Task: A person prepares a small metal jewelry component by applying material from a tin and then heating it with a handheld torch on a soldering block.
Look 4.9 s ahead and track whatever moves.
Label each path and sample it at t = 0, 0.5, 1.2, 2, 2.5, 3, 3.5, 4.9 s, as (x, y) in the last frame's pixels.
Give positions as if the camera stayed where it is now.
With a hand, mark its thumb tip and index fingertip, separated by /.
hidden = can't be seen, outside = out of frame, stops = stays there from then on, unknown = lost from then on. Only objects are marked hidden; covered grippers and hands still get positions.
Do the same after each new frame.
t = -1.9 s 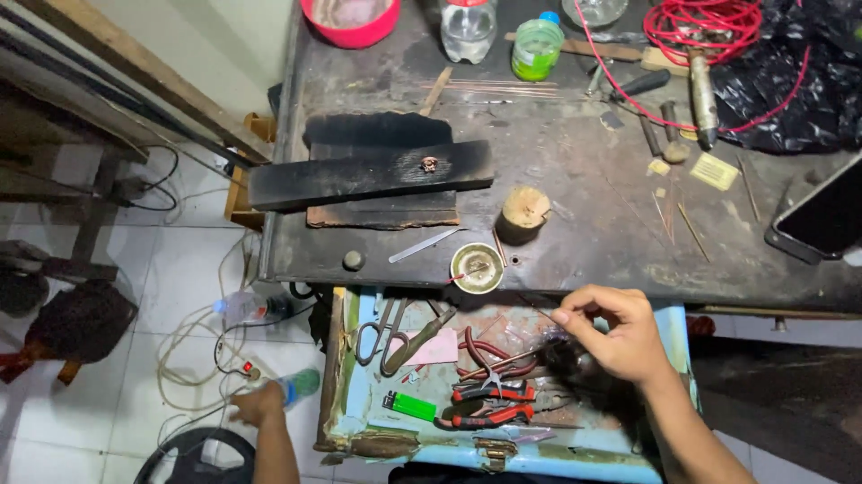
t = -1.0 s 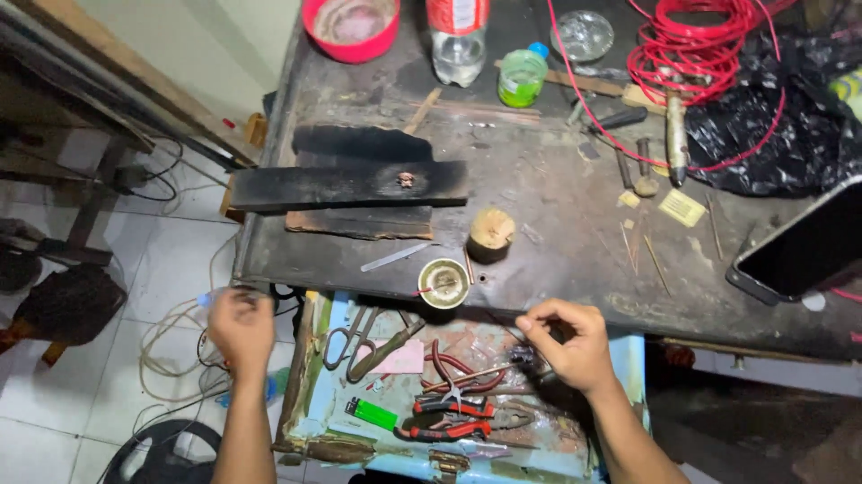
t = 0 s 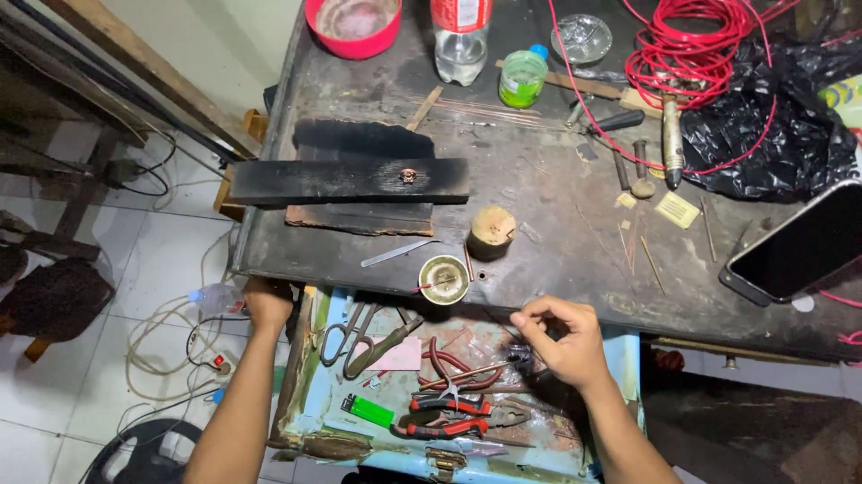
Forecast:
light blue tool drawer: (451, 384) (451, 384) (451, 384) (453, 394) (456, 369) (463, 352) stops
green lighter: (369, 410) (369, 410) (369, 410) (369, 410) (369, 410) (369, 410) (369, 410) (378, 353)
short copper rod: (469, 261) (469, 261) (471, 264) (564, 259) stops
thin solder wire: (498, 315) (470, 281) hidden hidden hidden hidden hidden hidden
left hand: (283, 282)/(279, 287) (289, 281)/(285, 288) (287, 281)/(284, 289) outside/(422, 447) (403, 424)/(421, 409) (129, 177)/(142, 199) (221, 157)/(227, 169) (362, 353)/(368, 346)
right hand: (517, 317)/(522, 328) (487, 286)/(485, 275) (482, 283)/(487, 270) (582, 277)/(594, 280) (559, 283)/(571, 286) (522, 330)/(512, 348) (499, 347)/(496, 337) (387, 408)/(379, 420)

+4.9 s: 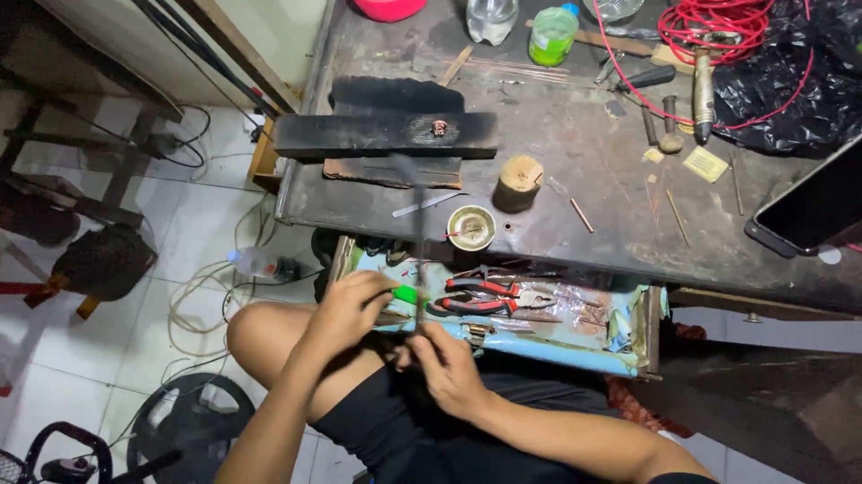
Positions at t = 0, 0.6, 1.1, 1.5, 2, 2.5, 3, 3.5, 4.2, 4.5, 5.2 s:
green lighter: (405, 293) (103, 255) (197, 264) (281, 273) (397, 284) (395, 222) (434, 192) (411, 219) (383, 250) stops
handheld gas torch: (420, 262) (487, 267) (482, 247) (473, 246) (480, 245) (466, 249) (467, 250) (464, 247) (381, 225) (385, 219) (399, 212)
left hand: (390, 296)/(396, 291) (131, 274)/(98, 244) unknown
right hand: (414, 338)/(407, 350) (460, 332)/(452, 342) (460, 313)/(451, 314) (458, 315)/(449, 302) (464, 318)/(457, 292) (459, 330)/(477, 274) (452, 333)/(479, 271) (447, 326)/(477, 259) (368, 364)/(366, 333) (380, 360)/(405, 368) (580, 228)/(569, 240)

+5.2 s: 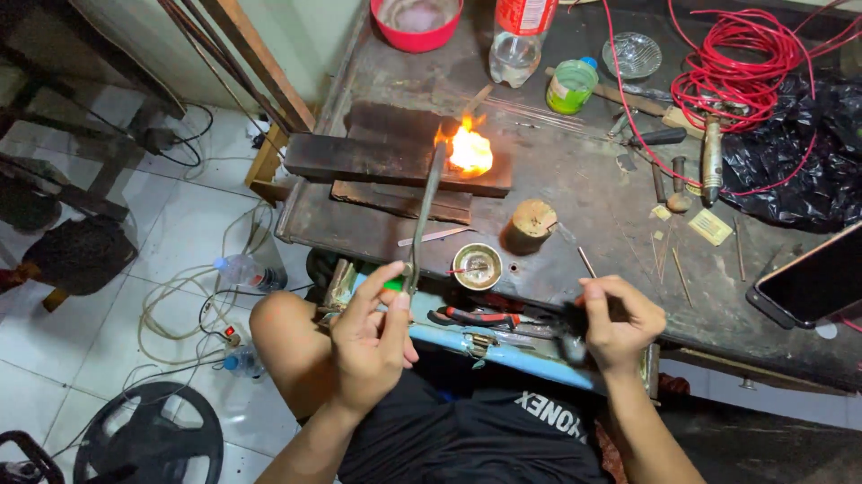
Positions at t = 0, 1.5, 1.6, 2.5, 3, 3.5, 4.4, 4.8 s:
handheld gas torch: (416, 249) (415, 247) (417, 243) (416, 242) (415, 241) (412, 240) (377, 238) (379, 240)
left hand: (400, 299)/(398, 264) (400, 296)/(398, 262) (401, 291)/(400, 258) (400, 293)/(398, 261) (399, 292)/(398, 260) (397, 291)/(396, 260) (363, 280)/(361, 247) (365, 279)/(358, 246)

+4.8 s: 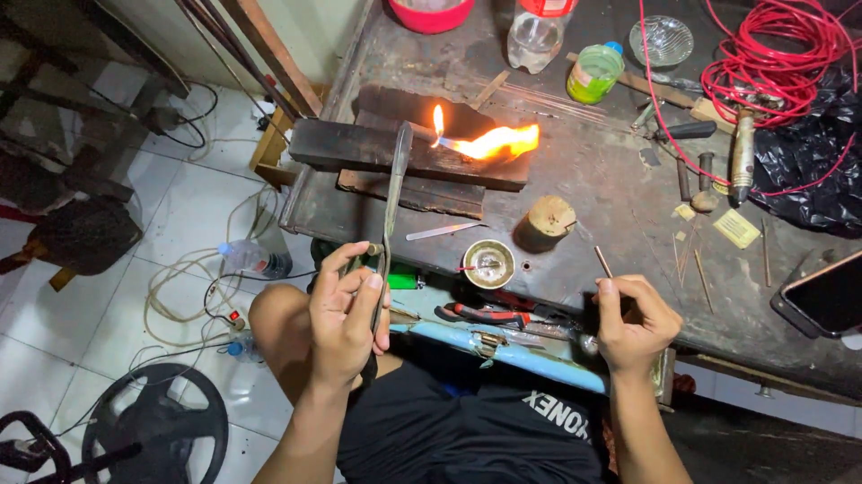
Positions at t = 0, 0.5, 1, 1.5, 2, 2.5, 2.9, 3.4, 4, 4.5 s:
handheld gas torch: (388, 237) (386, 237) (385, 237) (385, 238) (392, 240) (390, 241) (392, 242) (373, 235) stops
left hand: (373, 278)/(366, 243) (371, 278)/(366, 244) (371, 279)/(364, 243) (370, 278)/(365, 244) (378, 280)/(373, 248) (378, 282)/(375, 249) (378, 283)/(374, 249) (362, 275)/(353, 242) stops

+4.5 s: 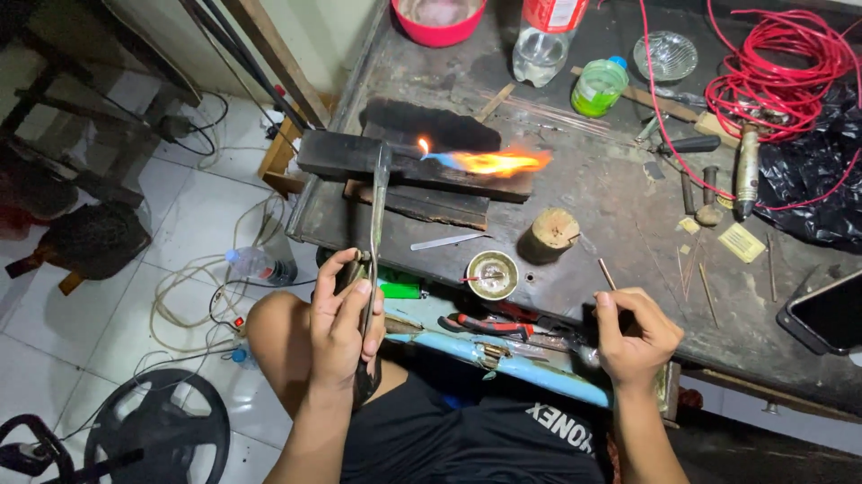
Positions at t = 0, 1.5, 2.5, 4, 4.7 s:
handheld gas torch: (376, 245) (382, 245) (434, 254) (498, 277) (463, 267)
left hand: (362, 284)/(351, 251) (370, 292)/(363, 261) (414, 313)/(418, 279) (463, 335)/(489, 308) (437, 319)/(445, 290)

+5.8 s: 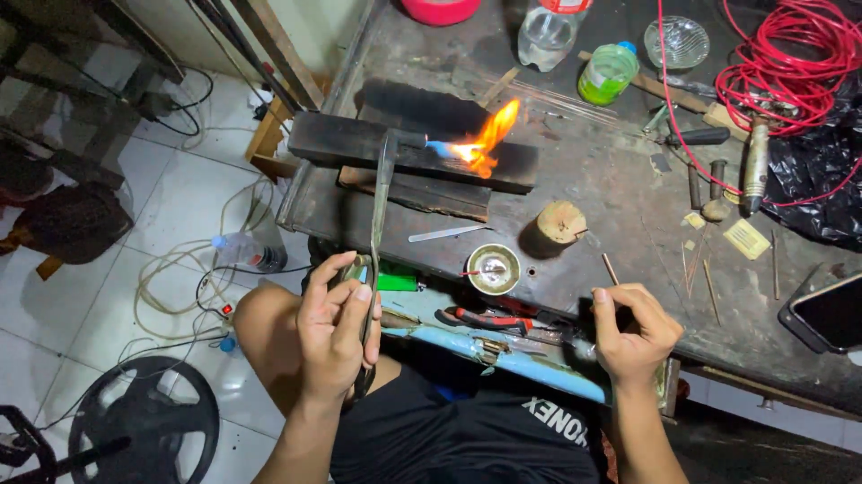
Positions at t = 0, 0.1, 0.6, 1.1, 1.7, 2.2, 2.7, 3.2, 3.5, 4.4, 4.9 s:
handheld gas torch: (376, 239) (378, 240) (429, 246) (490, 269) (386, 244) (374, 243) (404, 255) (496, 272) (484, 272) (386, 245) (403, 253)
left hand: (363, 290)/(357, 258) (364, 292)/(360, 260) (404, 311)/(407, 280) (452, 327)/(478, 302) (373, 294)/(366, 262) (361, 292)/(351, 259) (388, 312)/(382, 280) (451, 328)/(480, 305) (447, 326)/(470, 301) (372, 295)/(363, 263) (391, 309)/(384, 282)

